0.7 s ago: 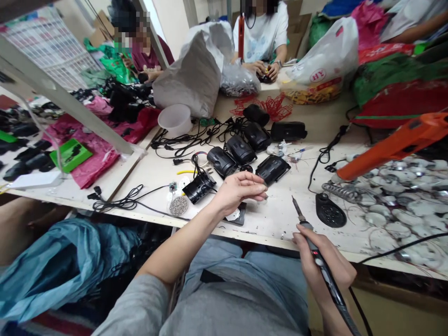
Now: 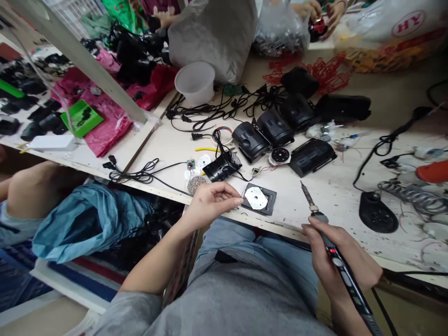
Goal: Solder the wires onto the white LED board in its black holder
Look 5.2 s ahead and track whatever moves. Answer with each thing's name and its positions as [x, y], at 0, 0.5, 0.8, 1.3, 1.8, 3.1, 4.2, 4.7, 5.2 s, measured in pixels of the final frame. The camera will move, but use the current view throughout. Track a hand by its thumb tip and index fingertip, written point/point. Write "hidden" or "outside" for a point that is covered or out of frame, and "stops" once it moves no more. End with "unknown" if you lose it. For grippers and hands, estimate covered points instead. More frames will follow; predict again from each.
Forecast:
soldering iron: [335, 256] [330, 255] [323, 261] [305, 256] [299, 254] [293, 252] [309, 255] stops
left hand: [249, 202]/[240, 200] [236, 184]/[229, 184] [244, 199]/[245, 202] [243, 201]/[245, 204] [244, 202]/[247, 205] [241, 202]/[244, 206] [243, 201]/[244, 201] [243, 201]/[246, 201] [239, 202]/[247, 201]
right hand: [306, 226]/[308, 219] [302, 228]/[304, 220] [297, 236]/[299, 224] [284, 238]/[276, 222] [277, 237]/[272, 223] [272, 234]/[266, 224] [282, 235]/[279, 224] stops

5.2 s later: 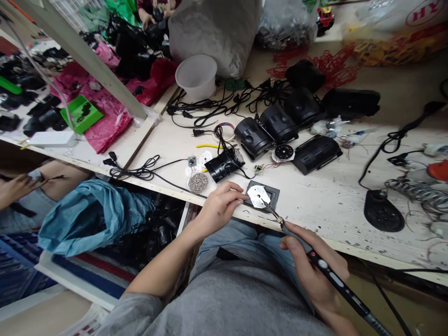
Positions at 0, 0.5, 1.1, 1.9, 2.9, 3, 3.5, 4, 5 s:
soldering iron: [314, 258] [317, 257] [313, 254] [261, 213] [301, 259] [301, 260] [300, 259] [297, 259] [308, 263]
right hand: [287, 236]/[284, 224] [290, 238]/[287, 225] [286, 235]/[283, 224] [251, 199]/[245, 191] [283, 242]/[275, 221] [283, 241]/[274, 221] [283, 240]/[272, 225] [279, 239]/[270, 223] [290, 245]/[282, 228]

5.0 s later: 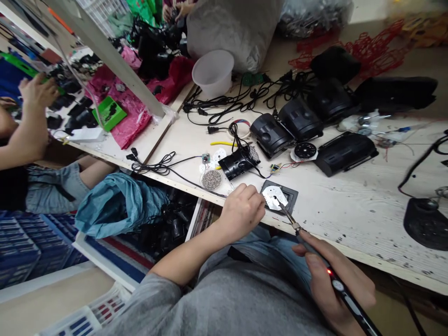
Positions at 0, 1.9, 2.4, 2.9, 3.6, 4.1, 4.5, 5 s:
bundled black power cord: [153, 169] [153, 169] [153, 169] [153, 169] [153, 169] [153, 169] [153, 170] [163, 165]
left hand: [262, 201]/[260, 205] [174, 206]/[175, 209] [180, 180]/[187, 175] [182, 177]/[184, 181] [180, 192]/[182, 184] [178, 189]/[181, 185] [173, 184]/[180, 184] [158, 169]/[162, 161]

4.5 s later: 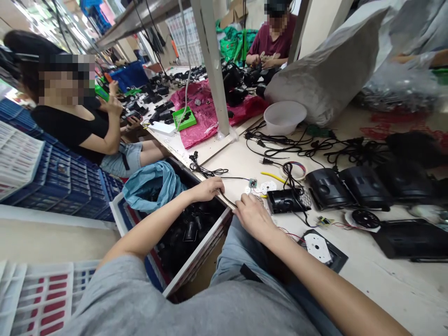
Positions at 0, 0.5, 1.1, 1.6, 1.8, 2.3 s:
white LED board: [316, 247] [316, 247] [316, 247] [316, 247] [316, 247] [301, 247]
small green circuit board with wires: hidden hidden [267, 234] [267, 234] [267, 234] [274, 244]
bundled black power cord: [206, 174] [212, 172] [211, 164] [209, 171] [209, 173] [225, 157]
left hand: [218, 192]/[223, 195] [209, 174]/[214, 169] [206, 160]/[211, 158] [202, 157]/[209, 152] [203, 172]/[210, 166] [221, 154]/[229, 139]
right hand: [237, 207]/[238, 210] [234, 191]/[238, 191] [234, 193]/[239, 191] [238, 200]/[236, 205] [232, 193]/[231, 198] [314, 214]/[305, 216]

